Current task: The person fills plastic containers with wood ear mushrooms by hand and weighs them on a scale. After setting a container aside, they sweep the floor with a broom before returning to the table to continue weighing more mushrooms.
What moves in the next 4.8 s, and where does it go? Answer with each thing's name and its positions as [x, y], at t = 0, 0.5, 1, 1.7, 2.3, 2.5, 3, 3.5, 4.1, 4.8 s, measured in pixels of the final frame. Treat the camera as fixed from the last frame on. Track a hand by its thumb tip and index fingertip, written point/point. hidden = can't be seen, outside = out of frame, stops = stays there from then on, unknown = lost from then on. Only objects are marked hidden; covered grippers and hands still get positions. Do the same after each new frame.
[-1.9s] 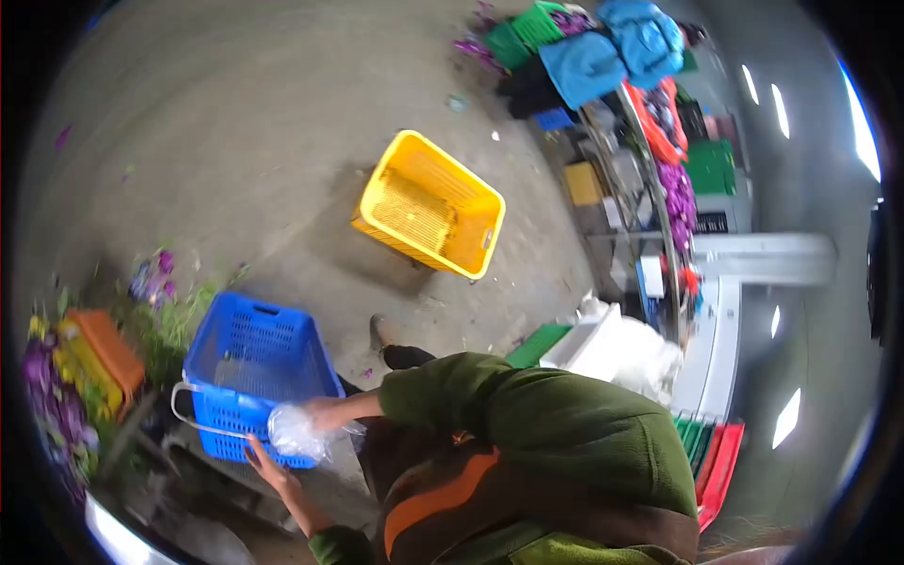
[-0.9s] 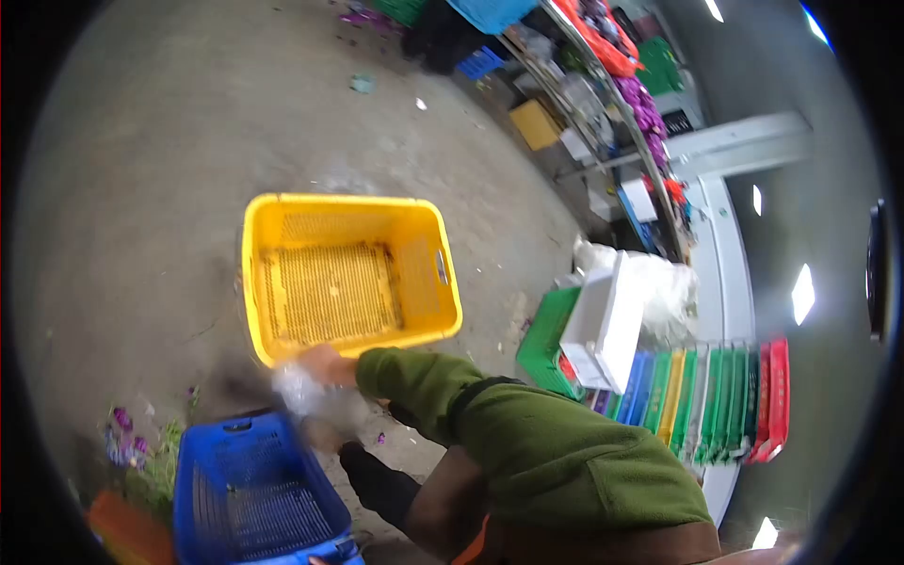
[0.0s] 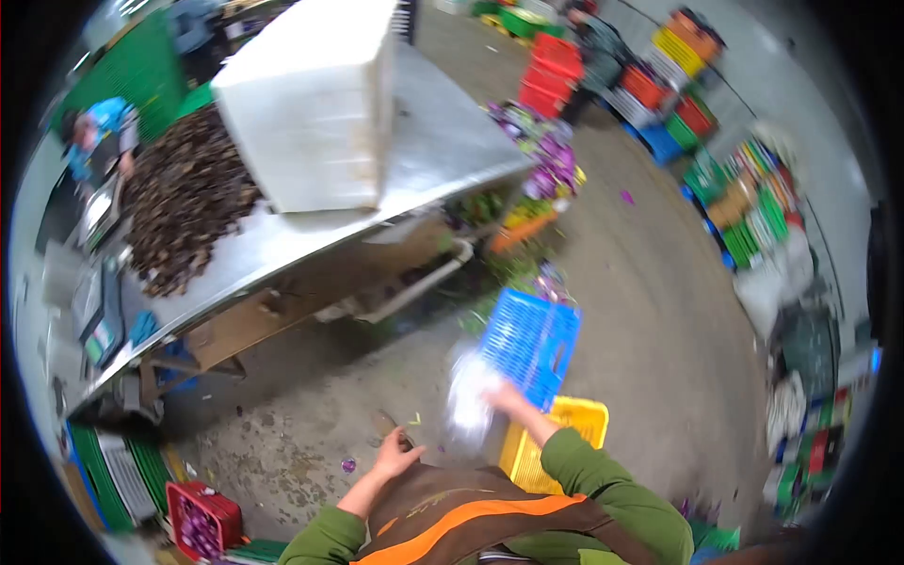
crumpled clear plastic bag: [470, 398] [430, 230] hidden hidden hidden hidden hidden hidden hidden hidden
blue cloth: [143, 328] [143, 328] [143, 328] [145, 322] [123, 349] [103, 374] [84, 364] stops
pile of wood ear mushrooms: [186, 191] [186, 191] [186, 191] [186, 191] [186, 191] [186, 191] [186, 191] [162, 198] [145, 202] [131, 207]
left hand: [424, 449]/[400, 427] [234, 437]/[227, 436] [185, 377]/[183, 375] [138, 323]/[131, 306] [110, 341]/[111, 338] [89, 365]/[87, 361] [83, 315]/[82, 311] [158, 261]/[160, 239] [134, 283]/[133, 281] [127, 289]/[126, 288]
right hand: [478, 396]/[475, 382] [375, 402]/[378, 392] [197, 253]/[202, 242] [171, 285]/[180, 281] [176, 299]/[185, 296] [175, 294]/[183, 292] [180, 292]/[188, 292] [162, 244]/[189, 229] [180, 263]/[181, 243] [168, 315]/[171, 316]

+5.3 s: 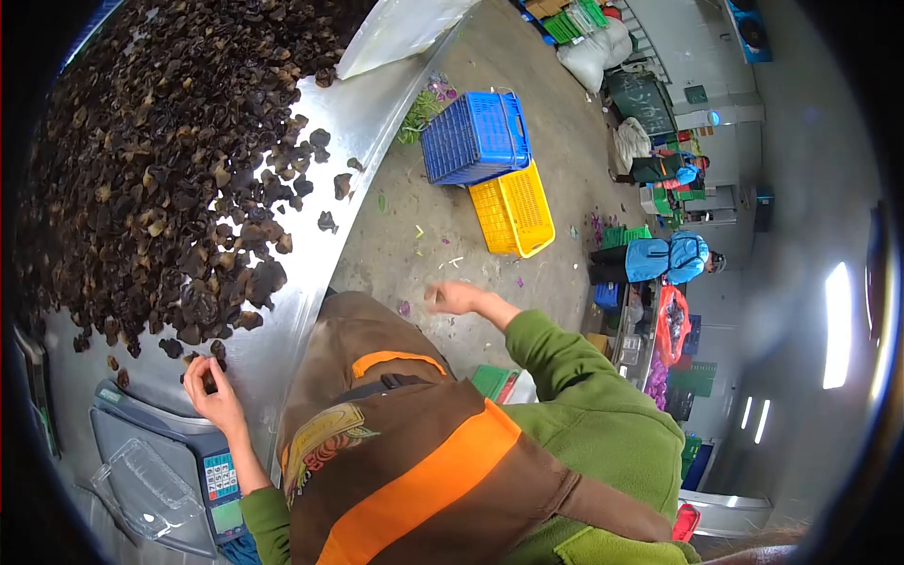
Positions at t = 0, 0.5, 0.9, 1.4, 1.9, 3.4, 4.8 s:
pile of wood ear mushrooms: [162, 184] [143, 176] [142, 183] [166, 201] [139, 175] [135, 158] [144, 201]
left hand: [212, 361]/[208, 363] [235, 293]/[211, 279] [190, 338]/[186, 340] [134, 245]/[151, 247] [225, 311]/[205, 293] [88, 252]/[112, 234] [87, 336]/[96, 340]
right hand: [424, 296]/[426, 295] [256, 264]/[242, 235] [276, 232]/[266, 229] [161, 185]/[178, 164] [256, 257]/[245, 239] [153, 143]/[180, 146] [199, 164]/[206, 132]

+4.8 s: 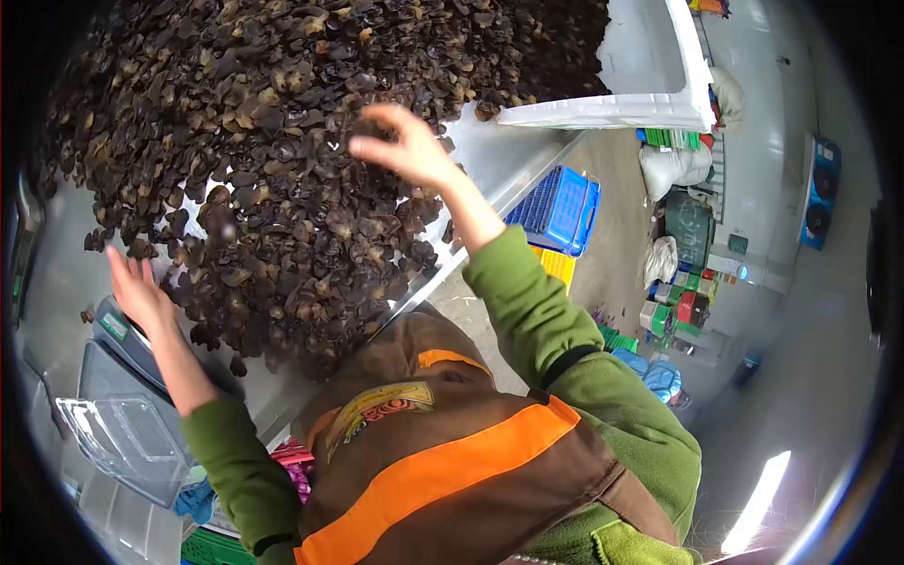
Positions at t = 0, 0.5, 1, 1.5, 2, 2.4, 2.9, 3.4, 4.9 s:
pile of wood ear mushrooms: [275, 162] [279, 162] [293, 140] [280, 147] [291, 147] [280, 133] [291, 109] [256, 72] [233, 90]
left hand: [110, 250]/[117, 250] [177, 96]/[205, 92] [263, 233]/[250, 191] [237, 298]/[222, 282] [214, 282]/[199, 269] [225, 273]/[211, 252] [151, 189]/[136, 196] [182, 54]/[203, 61] [133, 62]/[156, 69]
right hand: [355, 152]/[369, 110] [271, 59]/[269, 81] [308, 265]/[289, 190] [380, 217]/[379, 198] [436, 149]/[449, 131] [321, 117]/[331, 93] [408, 83]/[415, 81] [339, 8]/[300, 18] outside

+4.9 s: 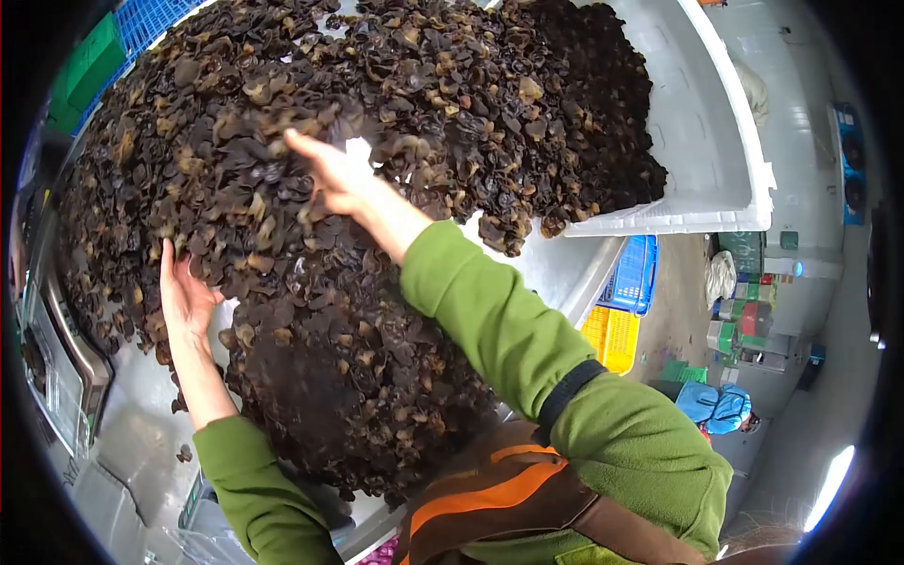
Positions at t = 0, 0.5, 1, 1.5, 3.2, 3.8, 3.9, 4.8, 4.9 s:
pile of wood ear mushrooms: [282, 219] [303, 242] [331, 274] stops
left hand: [165, 243]/[195, 237] [191, 330]/[201, 305] [248, 398]/[226, 387] [358, 518]/[355, 511] unknown
right hand: [286, 132]/[284, 141] [312, 384]/[270, 340] [410, 345]/[403, 336] [444, 473]/[435, 462] unknown

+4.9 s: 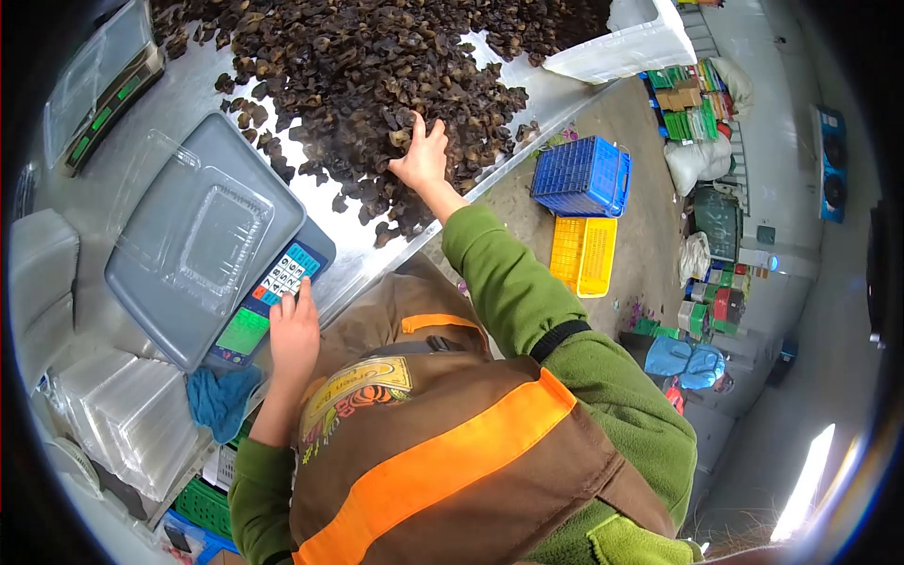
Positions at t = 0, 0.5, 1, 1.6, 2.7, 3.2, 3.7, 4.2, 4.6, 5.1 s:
clear plastic clamshell container: [198, 226] [198, 226] [198, 226] [198, 226] [198, 226] [198, 226] [198, 226] [198, 226] [196, 208] [217, 235]
handful of wood ear mushrooms: hidden [402, 132] [419, 120] [236, 202] [212, 226] [212, 226] [212, 226] [212, 226] [212, 226] [219, 230]
left hand: [312, 316]/[307, 300] [237, 352]/[231, 345] [169, 332]/[151, 321] [220, 284]/[117, 243] [149, 290]/[125, 283] [127, 304]/[116, 301] [180, 268]/[174, 260] [163, 255]/[156, 245] [112, 212]/[128, 214] [191, 307]/[173, 282]
right hand: [394, 165]/[419, 113] [397, 157]/[419, 103] [403, 142]/[419, 120] [234, 226]/[208, 184] [258, 149]/[256, 135] [331, 165]/[331, 149] [357, 181]/[360, 168] [357, 218]/[356, 212] [264, 198]/[258, 184] [265, 194]/[265, 179]

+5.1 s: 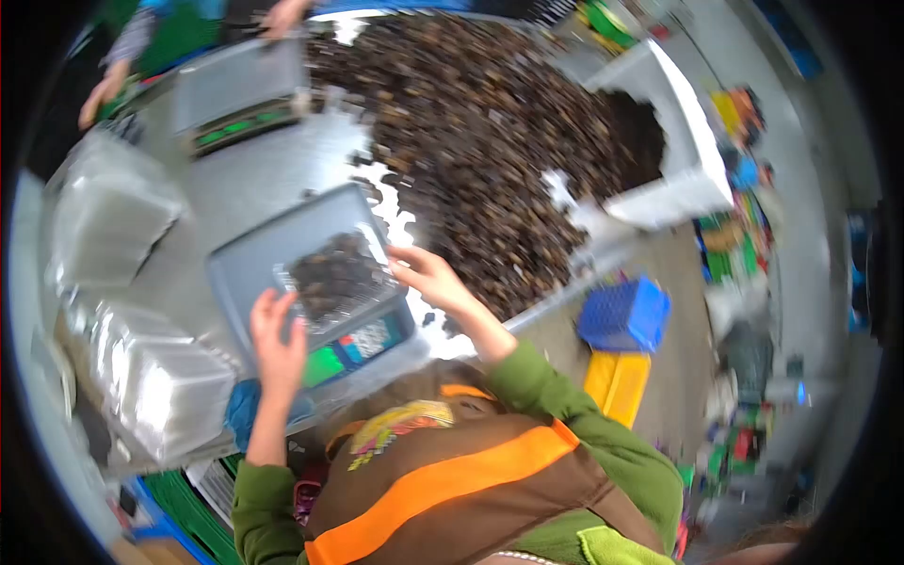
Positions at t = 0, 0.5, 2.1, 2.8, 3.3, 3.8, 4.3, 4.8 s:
left hand: [296, 322]/[290, 296] [311, 332]/[306, 329] [128, 405]/[125, 402] unknown
right hand: [394, 264]/[390, 252] [394, 291]/[392, 279] [360, 286]/[360, 277] unknown

